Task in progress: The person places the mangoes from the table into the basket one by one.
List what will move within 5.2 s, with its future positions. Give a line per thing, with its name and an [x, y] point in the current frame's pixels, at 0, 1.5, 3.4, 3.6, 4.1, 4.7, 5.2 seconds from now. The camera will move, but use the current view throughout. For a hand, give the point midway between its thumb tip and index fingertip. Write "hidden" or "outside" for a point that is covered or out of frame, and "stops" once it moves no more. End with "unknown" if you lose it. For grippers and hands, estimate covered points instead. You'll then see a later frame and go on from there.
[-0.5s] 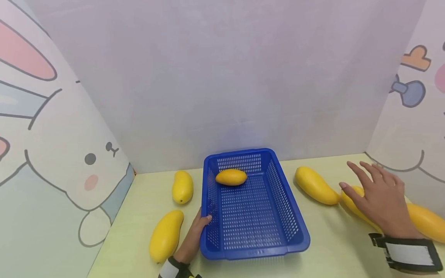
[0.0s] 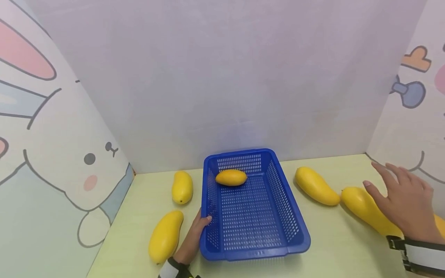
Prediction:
small orange-yellow mango: [439, 225] [439, 225] [422, 219] [422, 218] [426, 213] [425, 205] [419, 197]
right hand: [370, 171] [401, 193] [408, 208] [409, 207] [412, 201] [408, 192] [402, 184]

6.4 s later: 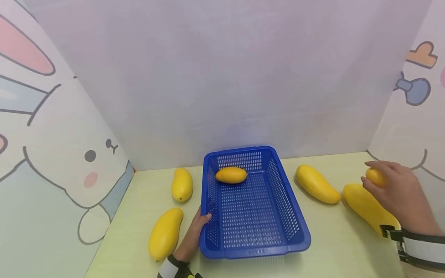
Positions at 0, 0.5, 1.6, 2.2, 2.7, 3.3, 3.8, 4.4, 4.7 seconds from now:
small orange-yellow mango: [386, 185] [370, 183] [332, 180] [312, 176] [289, 169] [263, 170] [257, 168] [253, 166] [252, 165]
right hand: [367, 173] [353, 172] [316, 172] [297, 169] [275, 166] [250, 169] [246, 169] stops

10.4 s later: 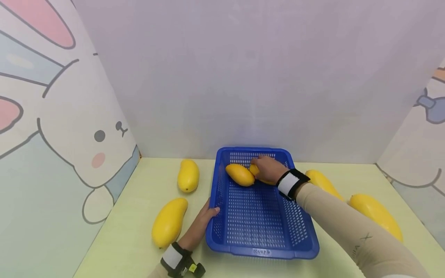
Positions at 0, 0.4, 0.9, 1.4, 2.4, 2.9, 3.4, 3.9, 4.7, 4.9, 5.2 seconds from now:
right hand: [256, 170] [255, 173] [256, 173] [256, 171] [268, 163] [280, 164] [294, 165] [298, 170] [301, 178] stops

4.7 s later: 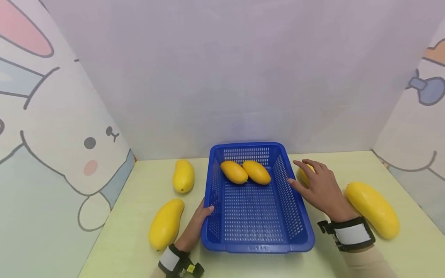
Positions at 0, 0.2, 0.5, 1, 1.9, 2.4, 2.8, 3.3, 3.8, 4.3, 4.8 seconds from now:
right hand: [295, 172] [295, 173] [295, 175] [299, 174] [331, 168] [339, 168] [349, 171] [354, 182] [357, 188] stops

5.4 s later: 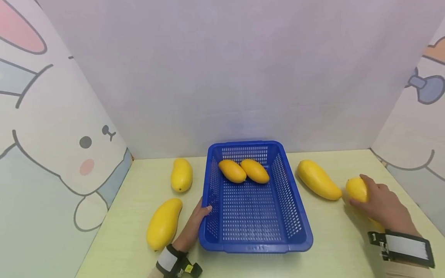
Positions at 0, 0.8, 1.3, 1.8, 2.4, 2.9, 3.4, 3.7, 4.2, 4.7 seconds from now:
large yellow mango: [371, 203] [373, 195] [370, 192] [368, 191] [359, 188] [354, 187] [344, 187] [337, 189] [332, 188] [326, 189]
right hand: [357, 187] [358, 178] [356, 175] [353, 174] [343, 171] [339, 171] [330, 172] [323, 175] [320, 176] [313, 178]

